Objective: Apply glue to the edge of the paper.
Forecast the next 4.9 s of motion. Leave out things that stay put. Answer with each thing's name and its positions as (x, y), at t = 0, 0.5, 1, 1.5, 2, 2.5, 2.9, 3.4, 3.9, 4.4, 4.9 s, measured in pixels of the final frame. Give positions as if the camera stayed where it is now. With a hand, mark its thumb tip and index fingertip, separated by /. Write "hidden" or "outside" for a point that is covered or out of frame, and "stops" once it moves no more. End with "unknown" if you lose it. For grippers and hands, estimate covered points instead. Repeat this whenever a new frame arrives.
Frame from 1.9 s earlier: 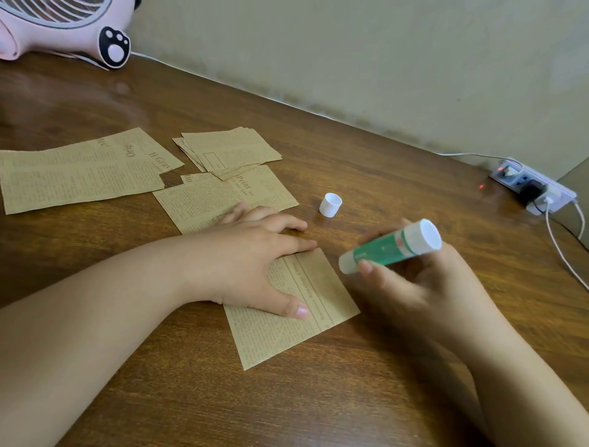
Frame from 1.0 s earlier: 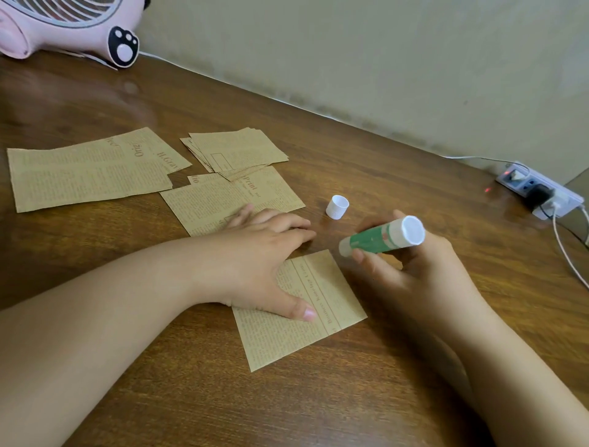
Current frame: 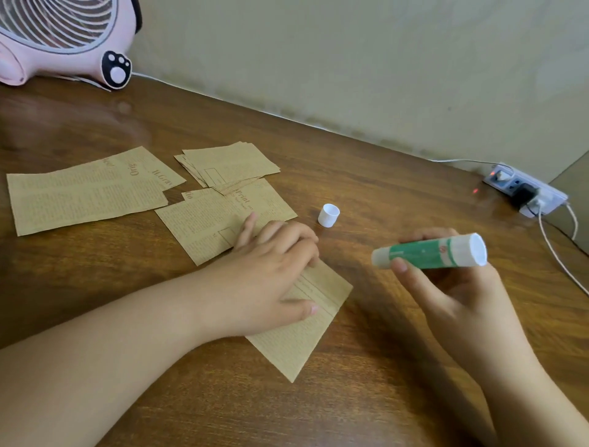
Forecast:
green and white glue stick: (429, 253) (408, 257) (352, 241) (353, 247) (383, 301) (447, 303) (469, 294) (388, 232) (337, 224) (379, 256) (433, 244)
brown printed paper with ruled lines: (290, 313) (320, 320) (327, 324) (328, 325) (327, 323) (327, 324) (324, 291) (316, 289) (317, 292) (316, 292) (338, 304)
left hand: (327, 301)/(319, 266) (337, 321)/(351, 301) (340, 335)/(306, 310) (348, 340)/(307, 303) (350, 340)/(304, 309) (343, 339)/(303, 313) (348, 323)/(298, 310) (348, 298)/(338, 259) (347, 298)/(341, 253) (344, 302)/(337, 259) (351, 311)/(333, 282)
right hand: (392, 266)/(403, 249) (375, 267)/(384, 262) (331, 258)/(336, 253) (331, 263)/(337, 257) (361, 320)/(353, 293) (411, 333)/(399, 300) (440, 319)/(435, 283) (361, 246)/(366, 242) (324, 240)/(325, 230) (360, 274)/(358, 265) (403, 261)/(416, 250)

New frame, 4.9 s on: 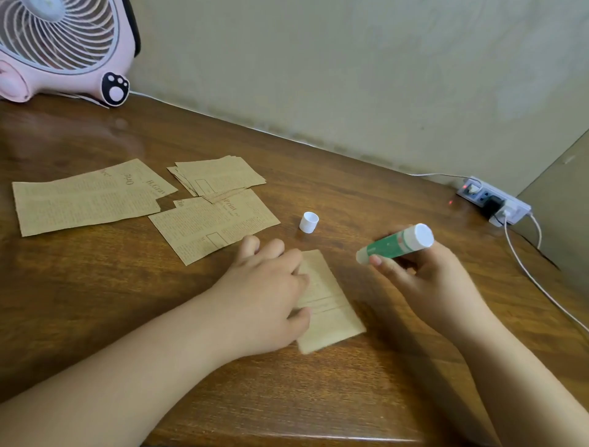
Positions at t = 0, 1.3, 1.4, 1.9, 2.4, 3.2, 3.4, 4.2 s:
green and white glue stick: (394, 244) (388, 299) (398, 300) (388, 259) (344, 248) (365, 250) (332, 252) (361, 249)
brown printed paper with ruled lines: (313, 300) (319, 299) (319, 299) (316, 288) (316, 293) stops
left hand: (321, 303)/(310, 282) (326, 311)/(320, 267) (326, 311)/(321, 270) (316, 291)/(292, 302) (312, 295)/(308, 290) (311, 287)/(319, 272) (303, 295)/(309, 289) (313, 283)/(327, 268)
right hand: (369, 261)/(379, 250) (371, 318)/(358, 294) (384, 324)/(367, 296) (368, 276)/(372, 271) (331, 262)/(332, 254) (346, 267)/(343, 253) (319, 266)/(317, 256) (338, 265)/(334, 254)

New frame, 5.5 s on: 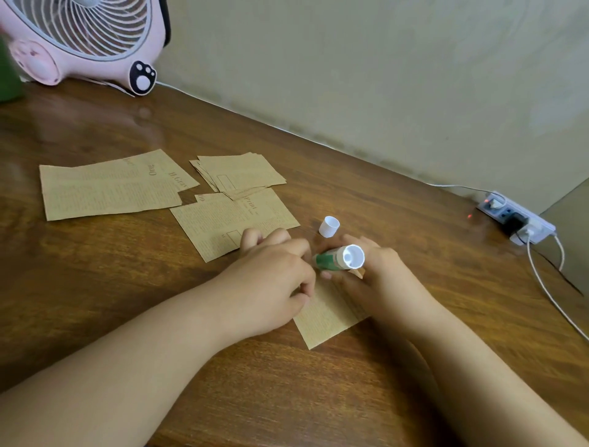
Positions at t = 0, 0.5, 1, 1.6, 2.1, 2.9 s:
green and white glue stick: (337, 259) (372, 313) (340, 268) (392, 286) (337, 275) (398, 279)
brown printed paper with ruled lines: (329, 302) (326, 304) (330, 302) (331, 303) (325, 303) (333, 316)
left hand: (317, 287)/(316, 289) (320, 286)/(317, 289) (324, 286)/(334, 281) (316, 278)/(320, 282) (306, 293)/(316, 291) (309, 288)/(326, 273)
right hand: (324, 273)/(318, 261) (350, 329)/(345, 300) (324, 283)/(318, 267) (366, 303)/(360, 281) (319, 288)/(314, 274) (371, 295)/(371, 268)

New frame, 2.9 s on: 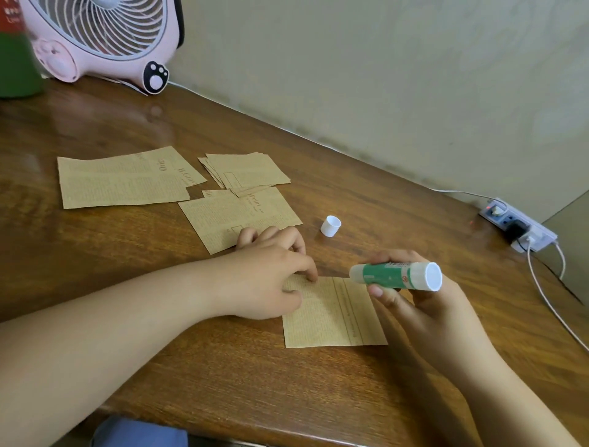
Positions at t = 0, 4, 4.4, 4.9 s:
green and white glue stick: (395, 276) (331, 314) (400, 306) (357, 249)
brown printed paper with ruled lines: (331, 311) (321, 329) (334, 333) (334, 333)
left hand: (309, 283)/(326, 270) (294, 290)/(324, 264) (290, 291)/(328, 263) (341, 258)/(376, 229)
right hand: (369, 290)/(369, 264) (310, 333)/(298, 305) (376, 342)/(364, 300) (350, 229)/(336, 242)

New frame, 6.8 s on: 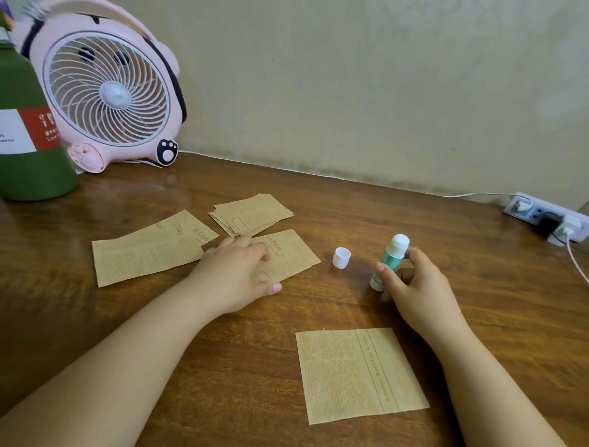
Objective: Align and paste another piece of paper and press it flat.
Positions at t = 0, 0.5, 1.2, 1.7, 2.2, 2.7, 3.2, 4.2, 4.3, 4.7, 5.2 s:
brown printed paper with 'Print' lettering: (272, 257) (268, 262) (257, 273) (350, 304) (359, 371) (357, 374) (356, 373) (360, 379) (361, 379) (358, 386) (357, 386)
left hand: (283, 278)/(274, 249) (272, 266)/(269, 244) (263, 270)/(262, 263) (263, 283)/(269, 259) (293, 423)/(299, 403) (291, 421)/(297, 399) (293, 424)/(307, 401) (293, 430)/(313, 397) (293, 432)/(315, 398) (300, 429)/(313, 407) (298, 432)/(311, 409)
right hand: (375, 262)/(388, 248) (395, 296)/(415, 281) (285, 247)/(298, 257) (386, 281)/(393, 303) (398, 345)/(393, 361) (395, 346)/(392, 361) (394, 347)/(394, 363) (397, 363)/(417, 381) (397, 364)/(416, 381) (348, 398)/(353, 397) (396, 383)/(398, 386)

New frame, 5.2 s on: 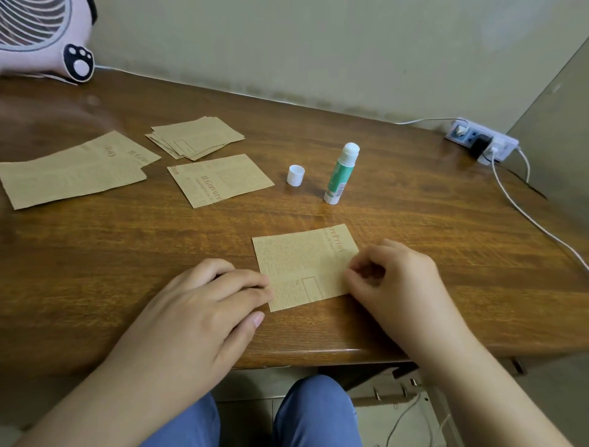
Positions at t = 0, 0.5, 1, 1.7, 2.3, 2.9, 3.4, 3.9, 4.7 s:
brown printed paper with 'Print' lettering: (309, 265) (306, 265) (305, 264) (305, 265) (304, 265) (304, 265) (304, 266) (280, 264) (291, 262)
left hand: (257, 312)/(270, 299) (257, 314)/(272, 301) (256, 314)/(272, 304) (262, 313)/(273, 304) (293, 262)/(278, 216) (292, 263)/(272, 211) (291, 264)/(263, 210) (309, 276)/(253, 282) (284, 259)/(274, 211)
right hand: (345, 271)/(347, 273) (351, 266)/(353, 266) (339, 254)/(341, 253) (337, 244)/(335, 245) (334, 237)/(333, 240) (324, 219)/(324, 225) (327, 219)/(326, 223) (290, 250)/(284, 225) (322, 235)/(300, 223)

